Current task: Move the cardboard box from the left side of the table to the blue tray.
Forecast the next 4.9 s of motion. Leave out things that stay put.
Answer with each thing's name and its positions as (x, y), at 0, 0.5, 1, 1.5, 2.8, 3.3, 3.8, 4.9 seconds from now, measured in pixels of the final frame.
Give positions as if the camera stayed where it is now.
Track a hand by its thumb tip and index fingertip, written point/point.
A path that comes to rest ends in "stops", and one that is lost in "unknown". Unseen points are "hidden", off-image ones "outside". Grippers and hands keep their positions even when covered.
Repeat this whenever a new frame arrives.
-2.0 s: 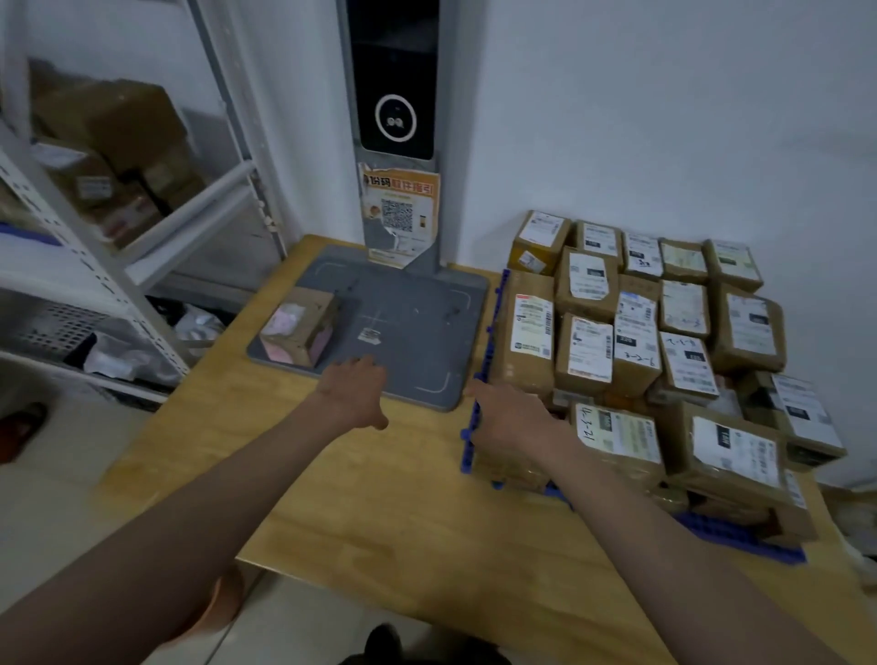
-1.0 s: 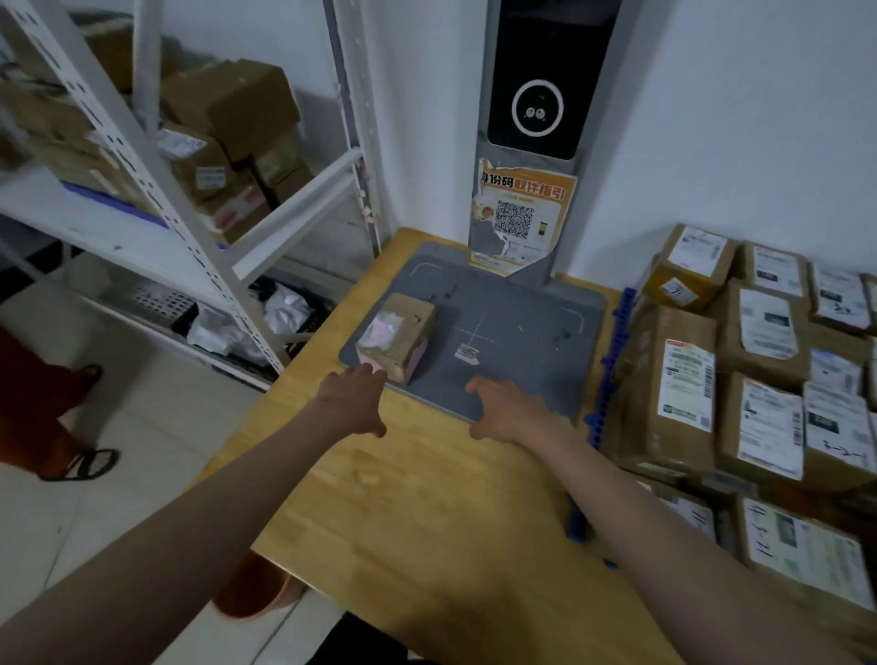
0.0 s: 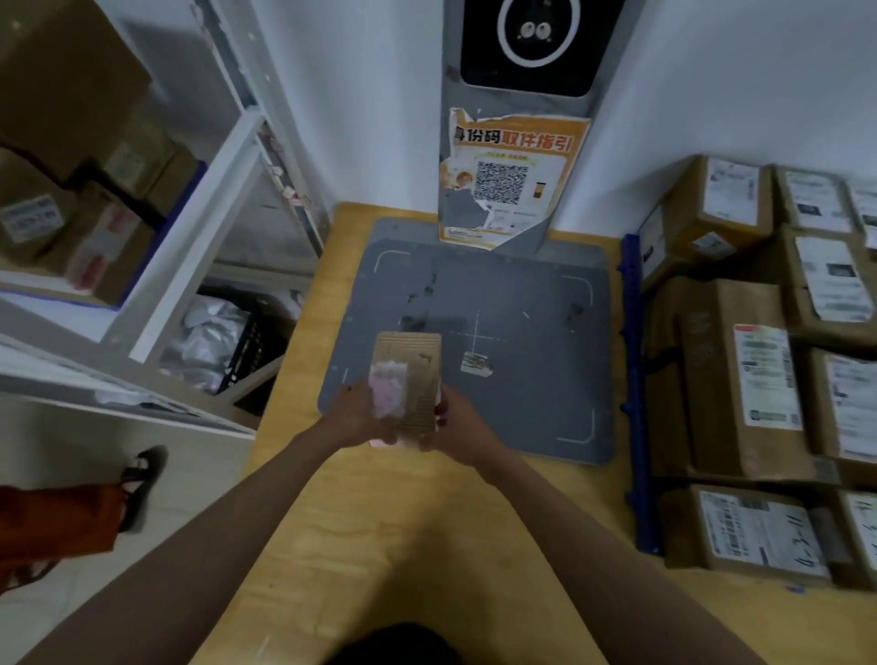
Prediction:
cardboard box with pink torn label: (406, 387) (542, 402) (696, 440) outside outside outside outside outside
cardboard box marked 4-3-11: (751, 532) (751, 532) (751, 532) (751, 532) (751, 532) (751, 532) (751, 532) (773, 546)
left hand: (393, 437)/(381, 404) (532, 470)/(522, 404) (716, 554)/(674, 446) outside/(868, 502) outside outside outside (867, 611)/(799, 528)
right hand: (420, 444)/(421, 397) (565, 481)/(583, 414) (775, 576)/(803, 482) outside outside outside outside outside

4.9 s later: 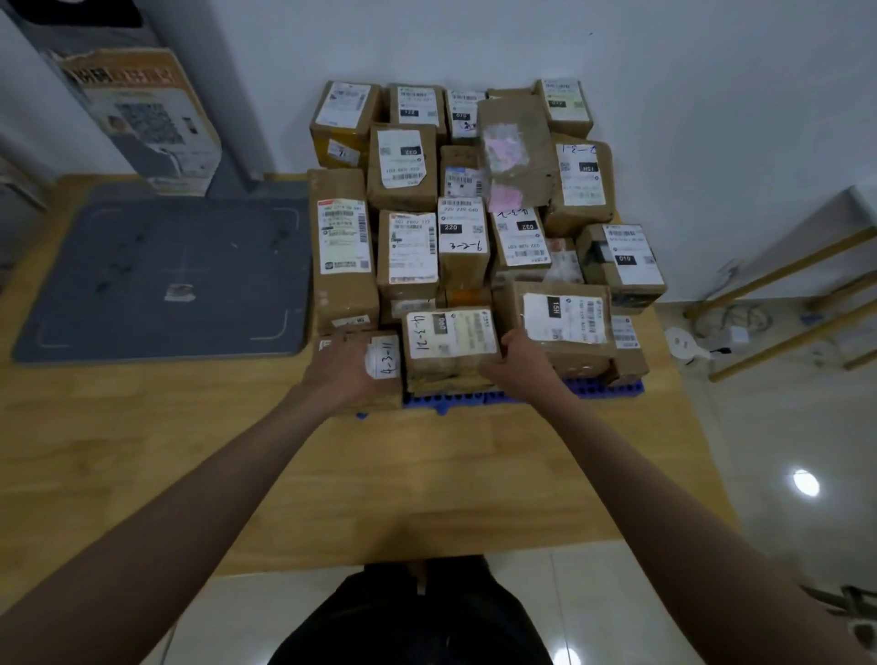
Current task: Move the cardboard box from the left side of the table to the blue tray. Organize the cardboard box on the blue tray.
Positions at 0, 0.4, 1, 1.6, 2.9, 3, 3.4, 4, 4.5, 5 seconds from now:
left hand: (394, 385)/(367, 343) (364, 415)/(352, 364) (343, 404)/(337, 334) (341, 397)/(335, 326) (455, 415)/(416, 389) (452, 414)/(406, 390) (451, 418)/(405, 391) (457, 463)/(430, 431) (577, 425)/(557, 392) (593, 413)/(575, 366)
right hand: (483, 365)/(499, 349) (462, 363)/(500, 354) (463, 367)/(496, 358) (466, 360)/(493, 355) (517, 385)/(528, 374) (520, 387)/(528, 373) (520, 398)/(531, 374) (537, 422)/(551, 388) (624, 397)/(630, 373) (616, 379)/(611, 345)

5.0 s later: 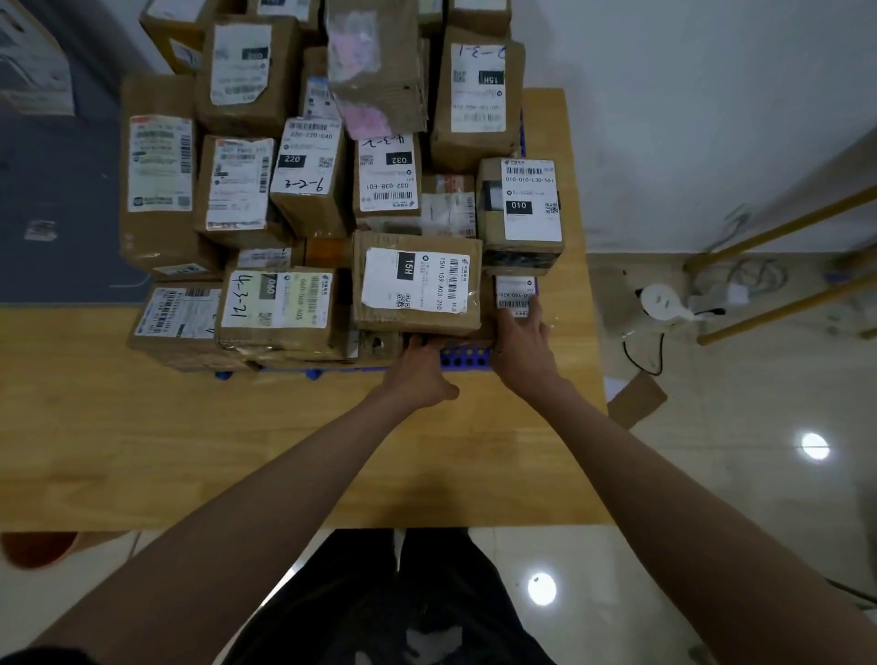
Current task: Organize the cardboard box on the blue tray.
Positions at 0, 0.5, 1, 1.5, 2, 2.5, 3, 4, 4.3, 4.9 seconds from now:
left hand: (455, 393)/(451, 337) (459, 388)/(447, 339) (457, 388)/(447, 340) (451, 396)/(438, 351) (449, 406)/(437, 356) (447, 406)/(431, 359) (451, 409)/(436, 358) (446, 409)/(446, 375) (497, 337)/(507, 276) (472, 334)/(480, 230)
right hand: (499, 354)/(501, 312) (497, 357)/(499, 306) (501, 355)/(503, 316) (488, 365)/(490, 342) (499, 366)/(497, 339) (499, 350)/(506, 324) (507, 341)/(516, 322) (505, 347)/(522, 322) (537, 314)/(562, 302) (547, 242)/(568, 222)

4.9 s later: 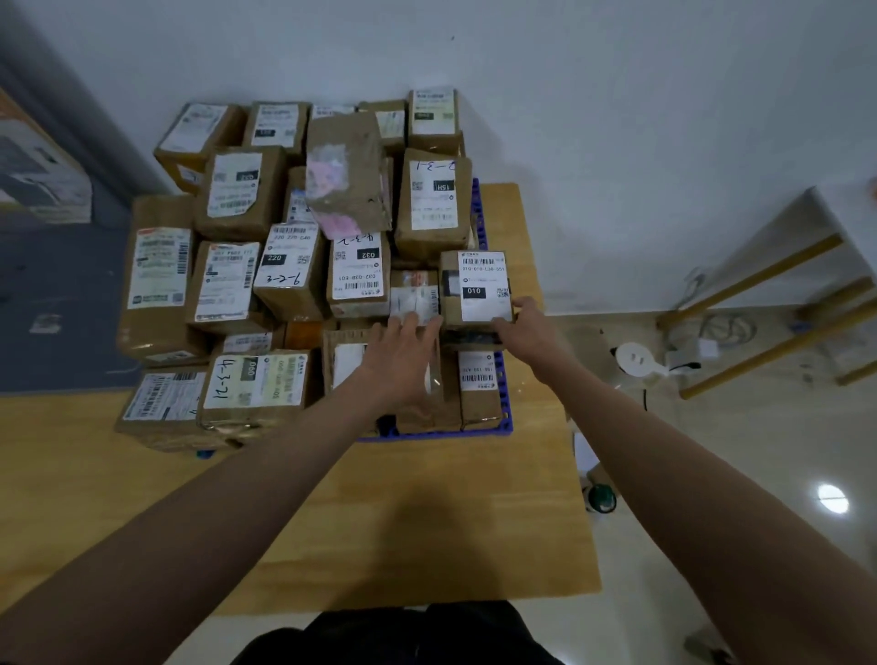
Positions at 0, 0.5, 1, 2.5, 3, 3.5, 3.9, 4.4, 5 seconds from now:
black-taped cardboard box labeled 010: (476, 292) (477, 293) (475, 289) (452, 291) (453, 288) stops
left hand: (434, 405)/(436, 312) (483, 337)/(453, 305) (457, 299)/(441, 310) (409, 299)/(409, 267) (457, 276)/(437, 257) (476, 285)/(452, 253) (476, 285)/(453, 252) (479, 274)/(455, 242) (490, 162)/(483, 162)
right hand: (497, 319)/(516, 300) (504, 311)/(509, 304) (490, 304)/(507, 303) (474, 305)/(486, 301) (483, 300)/(483, 295) (494, 352)/(482, 322) (493, 350)/(480, 322) (500, 318)/(492, 310) (493, 227)/(493, 225)

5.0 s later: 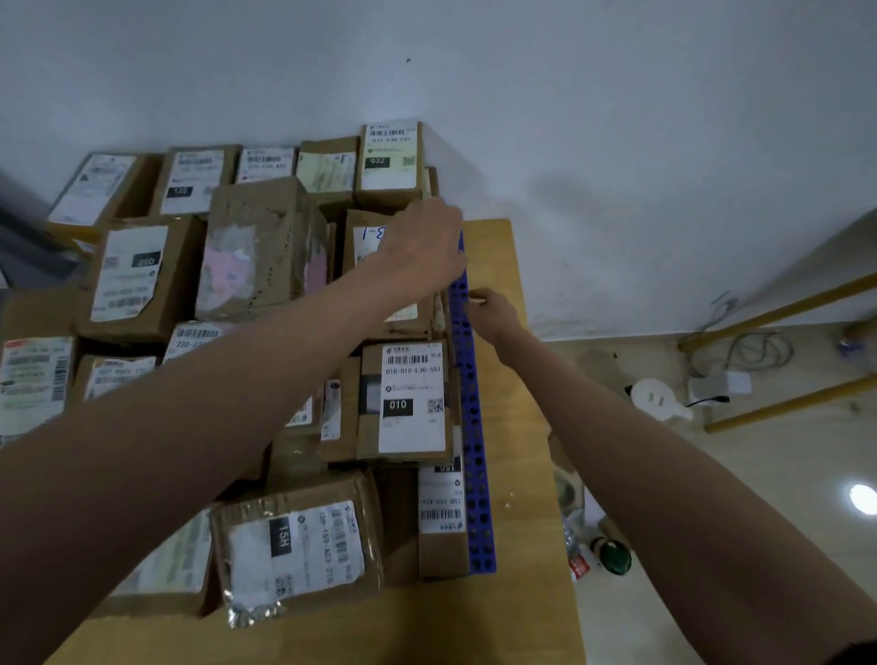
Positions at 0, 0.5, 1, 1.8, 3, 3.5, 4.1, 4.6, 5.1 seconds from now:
cardboard box with greenish 032 label: (391, 162) (391, 162) (391, 162) (391, 162) (395, 159) (402, 191) (394, 169) (384, 160) (384, 160)
left hand: (455, 243)/(446, 239) (445, 191)/(448, 186) (444, 195)/(446, 187) (432, 194)/(433, 190) (434, 189)/(435, 189) (405, 159)/(400, 139) (364, 177)/(361, 160) (129, 335)/(148, 272) outside
right hand: (470, 301)/(473, 292) (444, 243)/(451, 258) (437, 246)/(436, 252) (435, 250)/(436, 257) (447, 237)/(446, 258) (418, 189)/(420, 185) (403, 233)/(420, 219) (268, 332)/(291, 300) (19, 387)/(57, 351)

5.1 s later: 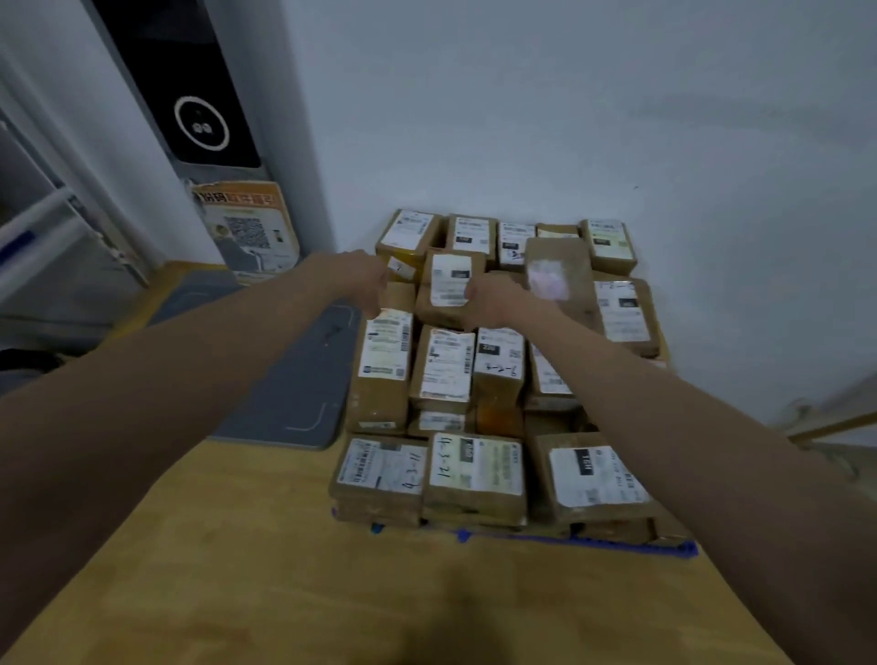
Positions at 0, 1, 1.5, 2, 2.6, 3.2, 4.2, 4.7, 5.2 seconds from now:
left hand: (375, 317)/(377, 287) (362, 303)/(354, 278) (388, 251)/(385, 241) (367, 274)/(365, 278) (355, 331)/(367, 338) (358, 339)/(369, 341) (339, 364)/(340, 359) (353, 374)/(355, 371) (351, 368)/(355, 364)
right hand: (471, 318)/(475, 305) (400, 266)/(409, 255) (408, 251)/(423, 229) (395, 244)/(397, 230) (378, 278)/(390, 291) (359, 303)/(379, 300) (355, 288)/(378, 276) (378, 333)/(402, 295) (382, 335)/(400, 298)

